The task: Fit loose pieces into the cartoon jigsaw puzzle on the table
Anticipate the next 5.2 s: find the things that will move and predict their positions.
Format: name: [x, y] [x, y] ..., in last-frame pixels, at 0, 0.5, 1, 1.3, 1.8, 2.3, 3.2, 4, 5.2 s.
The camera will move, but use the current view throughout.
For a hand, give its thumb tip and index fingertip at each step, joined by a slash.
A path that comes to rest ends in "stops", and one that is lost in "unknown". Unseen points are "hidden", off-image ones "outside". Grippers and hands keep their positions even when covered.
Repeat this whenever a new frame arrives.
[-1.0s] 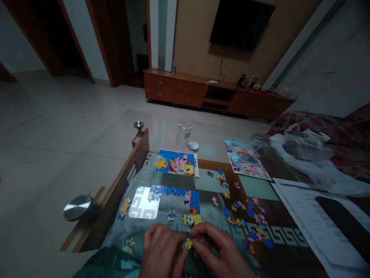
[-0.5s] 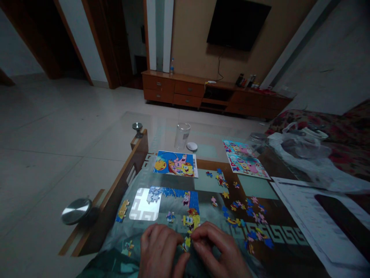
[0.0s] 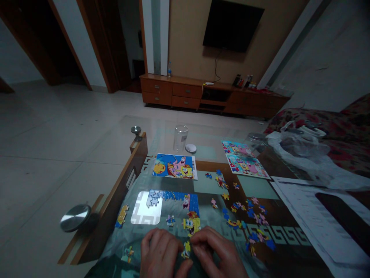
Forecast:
small yellow jigsaw piece: [186, 250] [183, 248] [179, 246] [184, 244] [186, 237] [187, 235] [187, 235] hidden hidden
right hand: [195, 246]/[191, 250] [211, 229]/[206, 235] [216, 230]/[210, 235] [216, 231]/[211, 236] [219, 235]/[212, 238] [220, 235]/[213, 241] [219, 236]/[212, 241] [213, 237]/[204, 243] [213, 248]/[202, 243]

